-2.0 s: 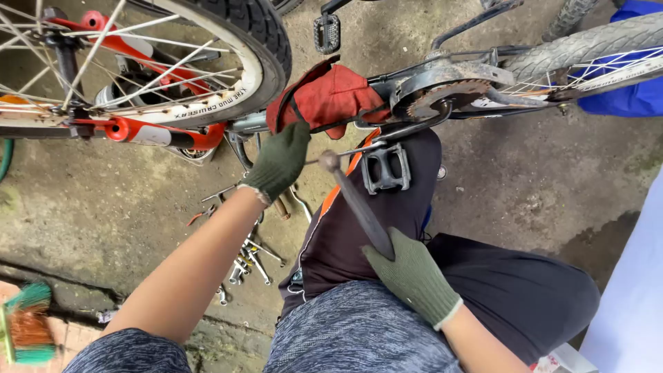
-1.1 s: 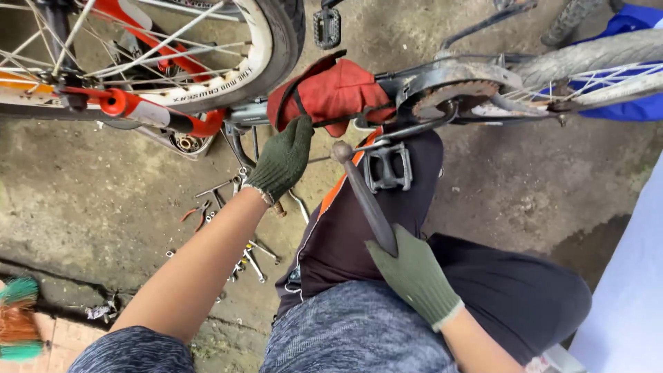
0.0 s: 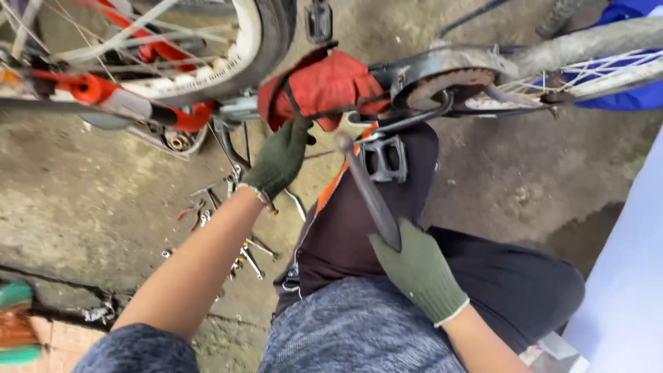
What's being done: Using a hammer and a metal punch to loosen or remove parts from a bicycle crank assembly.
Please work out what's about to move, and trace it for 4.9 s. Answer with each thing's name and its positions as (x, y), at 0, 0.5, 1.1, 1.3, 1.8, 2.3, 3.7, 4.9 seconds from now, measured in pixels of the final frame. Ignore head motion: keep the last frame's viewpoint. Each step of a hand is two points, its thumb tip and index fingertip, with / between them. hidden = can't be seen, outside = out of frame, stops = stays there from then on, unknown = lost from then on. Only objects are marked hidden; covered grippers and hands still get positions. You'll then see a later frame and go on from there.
ball-peen hammer: (369, 192) (406, 163) (463, 163) (488, 152) (495, 159) (475, 152) (360, 190) (399, 177)
slim silver wrench: (331, 152) (343, 147) (340, 143) (341, 127) (353, 114) (350, 129) (322, 141) (346, 141)
grey bicycle pedal on chainring-side crank: (384, 161) (384, 161) (380, 161) (384, 150) (398, 138) (392, 149) (387, 155) (387, 155)
left hand: (302, 123)/(308, 130) (328, 152)/(304, 167) (324, 148)/(297, 153) (324, 133)/(300, 135) (339, 119)/(307, 121) (331, 141)/(308, 141) (308, 117)/(306, 108) (329, 146)/(311, 153)
right hand: (376, 241)/(391, 244) (399, 220)/(419, 223) (429, 210)/(451, 210) (454, 201)/(467, 213) (461, 206)/(473, 213) (442, 201)/(459, 200) (363, 245)/(375, 247) (385, 237)/(398, 228)

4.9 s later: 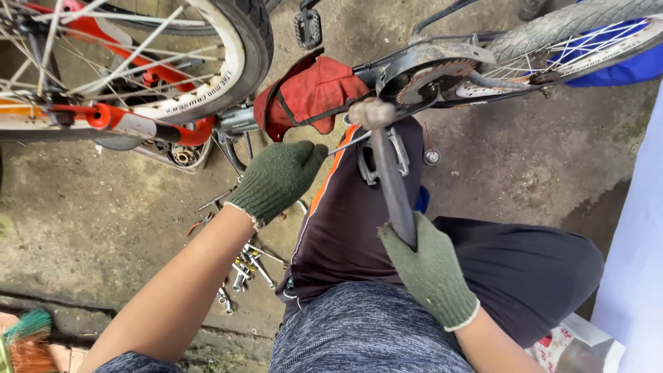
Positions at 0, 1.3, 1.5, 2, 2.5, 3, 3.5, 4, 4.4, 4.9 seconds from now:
ball-peen hammer: (392, 178) (375, 190) (444, 167) (450, 134) (424, 139) (399, 163) (380, 172) (367, 177) (358, 194) (400, 99)
slim silver wrench: (338, 149) (329, 160) (336, 155) (331, 155) (334, 153) (333, 152) (328, 153) (326, 154) (315, 159) (335, 145)
left hand: (320, 155)/(305, 164) (307, 141)/(302, 125) (302, 142)/(300, 127) (296, 143)/(298, 133) (301, 138)/(296, 133) (299, 140)/(289, 126) (295, 141)/(287, 127) (289, 144)/(295, 120) (304, 140)/(296, 121) (321, 164)/(302, 169)
right hand: (383, 239)/(395, 229) (373, 245)/(393, 237) (404, 251)/(412, 251) (413, 232)/(424, 222) (404, 230)/(418, 225) (388, 244)/(402, 239) (383, 244)/(398, 233) (361, 248)/(386, 226) (368, 247)/(389, 233) (377, 162)/(415, 155)

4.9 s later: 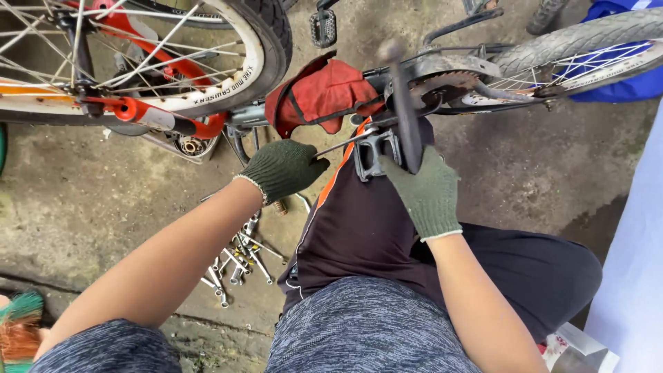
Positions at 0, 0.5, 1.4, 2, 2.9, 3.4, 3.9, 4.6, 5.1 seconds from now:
ball-peen hammer: (403, 107) (395, 100) (404, 105) (410, 115) (393, 107) (393, 92) (398, 95) (413, 102) (421, 116)
slim silver wrench: (338, 146) (340, 140) (340, 141) (347, 150) (328, 140) (338, 111) (362, 120) (366, 104) (336, 125)
grey bicycle pedal on chainring-side crank: (376, 156) (379, 154) (380, 150) (386, 158) (372, 160) (374, 144) (391, 161) (405, 145) (387, 151)
left hand: (323, 164)/(304, 167) (322, 152)/(301, 156) (318, 150)/(300, 153) (325, 157)/(306, 160) (308, 149)/(289, 149) (322, 115)/(285, 109) (362, 115)/(323, 111) (361, 95)/(335, 98) (316, 135)/(299, 133)
right hand: (378, 165)/(414, 161) (386, 157)/(411, 151) (390, 159)/(412, 156) (395, 160)/(421, 157) (383, 161)/(409, 154) (383, 150)/(391, 148) (378, 158)/(394, 155) (386, 150)/(410, 145) (390, 167)/(413, 162)

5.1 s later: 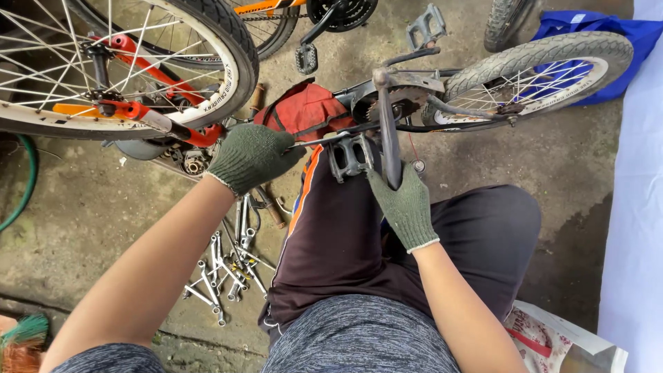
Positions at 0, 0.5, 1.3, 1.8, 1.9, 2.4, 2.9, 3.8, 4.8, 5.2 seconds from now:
ball-peen hammer: (388, 130) (402, 164) (360, 157) (338, 175) (333, 189) (327, 192) (320, 194) (320, 189) (325, 197) (322, 191)
slim silver wrench: (313, 142) (292, 149) (298, 154) (292, 158) (288, 160) (285, 160) (291, 164) (294, 162) (312, 156) (314, 157)
grey bicycle pedal on chainring-side crank: (351, 157) (331, 164) stops
left hand: (295, 152)/(280, 151) (260, 136)/(266, 128) (255, 139)/(266, 130) (261, 154)/(268, 143) (261, 155)/(267, 142) (258, 153)/(268, 133) (266, 160)/(260, 130) (282, 150)/(292, 150) (289, 162)/(279, 147) (285, 166)/(280, 172)
right hand: (364, 176)/(387, 172) (391, 211)/(398, 209) (346, 228)/(362, 224) (333, 238)/(338, 233) (330, 246)/(341, 242) (315, 243)/(342, 235) (323, 243)/(341, 249) (321, 235)/(343, 227) (338, 242)/(356, 243) (335, 235)/(354, 236)

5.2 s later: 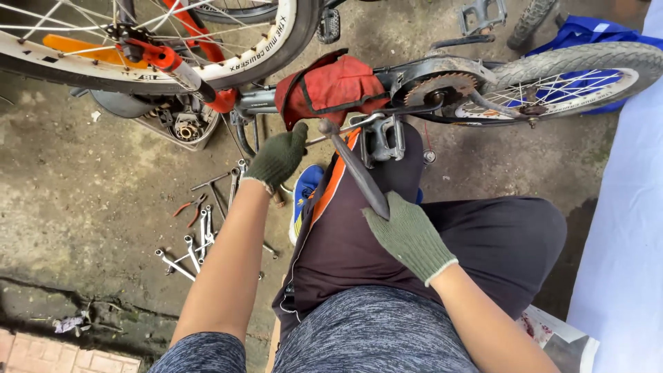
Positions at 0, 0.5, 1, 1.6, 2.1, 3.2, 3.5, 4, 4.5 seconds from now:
ball-peen hammer: (355, 169) (362, 172) (415, 109) (423, 93) (440, 90) (433, 87) (424, 93) (428, 90) (435, 88)
slim silver wrench: (340, 132) (343, 133) (347, 125) (353, 110) (350, 118) (352, 113) (366, 108) (369, 99) hidden
grey bicycle pedal on chainring-side crank: (383, 141) (383, 141) (389, 143) (388, 134) (395, 135) (388, 133) (386, 137) (388, 133) (394, 129)
left hand: (310, 137)/(299, 143) (311, 145)/(305, 148) (317, 135)/(316, 127) (336, 123)/(305, 124) (330, 127)/(299, 134) (333, 121)/(310, 123) (341, 117)/(321, 117) (353, 93)/(331, 99) (361, 95)/(348, 91)
right hand: (365, 216)/(384, 220) (374, 217)/(392, 222) (394, 163)/(427, 144) (396, 139)/(415, 146) (413, 142)/(413, 152) (422, 130)/(416, 151) (398, 143)/(406, 147) (399, 143)/(405, 145) (408, 140)/(408, 137)

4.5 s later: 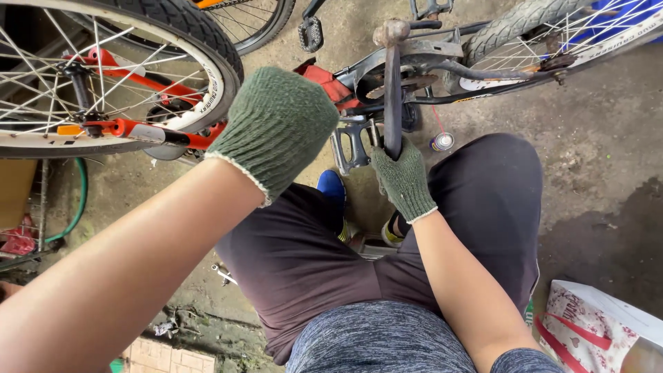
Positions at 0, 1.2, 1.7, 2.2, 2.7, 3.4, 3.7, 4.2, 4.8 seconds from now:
ball-peen hammer: (393, 90) (381, 93) (381, 94) (387, 98) (456, 80) (498, 100) (448, 122) (337, 187) (355, 183)
slim silver wrench: hidden (320, 125) (321, 124) (314, 135) (334, 137) (334, 145) (322, 148) (305, 155) (318, 154)
grey bicycle pedal on chainring-side crank: (355, 146) (345, 145) (349, 148) (355, 154) (382, 157) stops
left hand: (319, 118)/(309, 116) (292, 131)/(287, 126) (283, 139)/(299, 131) (296, 144)/(289, 142) (317, 150)/(306, 152) (317, 158)/(308, 157) (288, 129)/(296, 137) (260, 127)/(279, 129) (302, 156)/(300, 176)
right hand: (375, 152)/(378, 148) (364, 150)/(370, 148) (364, 155)/(362, 156) (372, 153)/(376, 160) (432, 141)/(434, 135) (459, 173)/(465, 171) (430, 210)/(429, 181) (356, 253)/(362, 226) (359, 254)/(361, 238)

